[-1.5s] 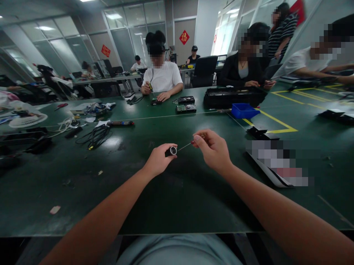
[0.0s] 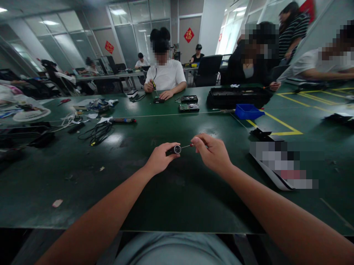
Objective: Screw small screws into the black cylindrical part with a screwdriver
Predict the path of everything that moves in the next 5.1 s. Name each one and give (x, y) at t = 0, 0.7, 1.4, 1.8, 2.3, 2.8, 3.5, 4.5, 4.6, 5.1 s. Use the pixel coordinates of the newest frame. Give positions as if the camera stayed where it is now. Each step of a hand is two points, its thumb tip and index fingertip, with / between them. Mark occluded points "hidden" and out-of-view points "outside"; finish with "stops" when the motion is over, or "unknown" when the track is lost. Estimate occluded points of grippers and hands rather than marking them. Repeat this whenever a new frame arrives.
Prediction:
right hand: (194, 140)/(191, 144) (193, 142)/(189, 142) (195, 138)/(193, 136) (200, 131)/(197, 138) (198, 133)/(197, 139) (196, 141)/(192, 142) (195, 139)/(189, 142) (197, 134)/(195, 138) (200, 132)/(197, 138) (200, 132)/(198, 138)

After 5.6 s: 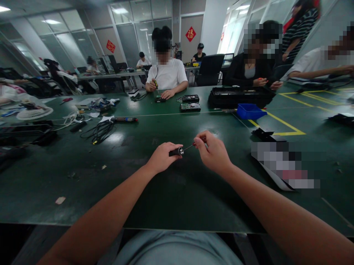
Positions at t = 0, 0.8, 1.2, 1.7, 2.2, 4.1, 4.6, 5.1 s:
black cylindrical part with silver rim: (177, 152) (174, 147) (175, 150) (172, 147) (169, 145) hidden hidden hidden
small round metal insert: (181, 152) (187, 159) (187, 159) (187, 160) hidden hidden hidden hidden
left hand: (181, 157)/(183, 146) (178, 152)/(178, 142) (183, 152)/(181, 148) (189, 162)/(186, 154) (176, 144)/(178, 142) unknown

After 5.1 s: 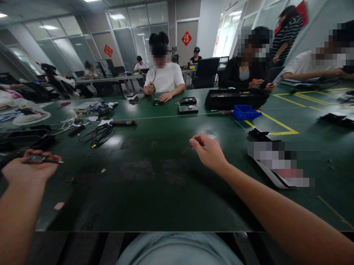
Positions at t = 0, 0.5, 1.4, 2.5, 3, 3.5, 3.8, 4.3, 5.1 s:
small red-handled screwdriver: (191, 146) (191, 149) (190, 150) (190, 146) (191, 146) (192, 142) (196, 140) (193, 142) (191, 146)
black cylindrical part with silver rim: (35, 159) (148, 146) (175, 153) stops
left hand: (40, 155)/(42, 153) (148, 144)/(149, 138) (175, 158)/(179, 149) (177, 155)/(179, 145) stops
right hand: (191, 140)/(191, 143) (189, 142)/(189, 146) (189, 144)/(190, 146) (191, 141)/(197, 148) (192, 144)/(189, 144) (198, 134)/(194, 138) (202, 131)/(198, 136) (197, 135)/(194, 138) (193, 143)/(190, 145)

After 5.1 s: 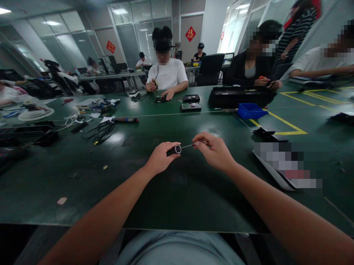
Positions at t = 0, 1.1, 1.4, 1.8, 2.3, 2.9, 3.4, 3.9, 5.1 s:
right hand: (196, 141)/(193, 143) (196, 141)/(192, 139) (195, 141)/(194, 137) (199, 133)/(196, 138) (204, 130)/(201, 136) (199, 134)/(197, 139) (194, 143)/(190, 142) (196, 141)/(191, 133) (200, 133)/(196, 138)

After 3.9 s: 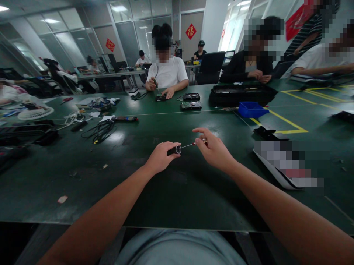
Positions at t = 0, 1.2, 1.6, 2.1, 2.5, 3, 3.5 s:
black cylindrical part with silver rim: (176, 150) (175, 149) (176, 147) (177, 151) (175, 149) (167, 139) (176, 149)
left hand: (179, 155)/(182, 145) (179, 153)/(182, 142) (179, 153)/(181, 142) (180, 155)/(183, 145) (179, 154)/(180, 145) (174, 138)/(173, 140) (180, 153)/(180, 150)
right hand: (196, 139)/(191, 132) (200, 131)/(196, 137) (204, 129)/(201, 135) (200, 134)/(197, 139) (196, 138)/(194, 141) stops

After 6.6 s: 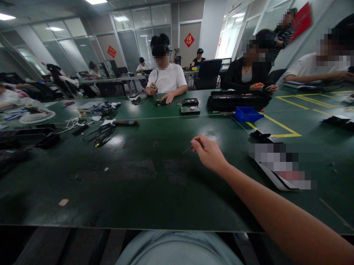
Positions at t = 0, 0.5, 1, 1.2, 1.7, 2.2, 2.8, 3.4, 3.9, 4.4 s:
black cylindrical part with silver rim: hidden hidden (43, 154) (83, 139) (170, 148) (176, 155) (174, 149) (176, 151) stops
right hand: (193, 141)/(192, 145) (193, 142)/(191, 145) (192, 142)/(191, 145) (193, 142)/(191, 146) (193, 142)/(191, 146) (191, 144)/(189, 145) (199, 140)/(196, 138) (194, 142)/(196, 144) (195, 146)/(193, 143) (196, 143)/(191, 142)

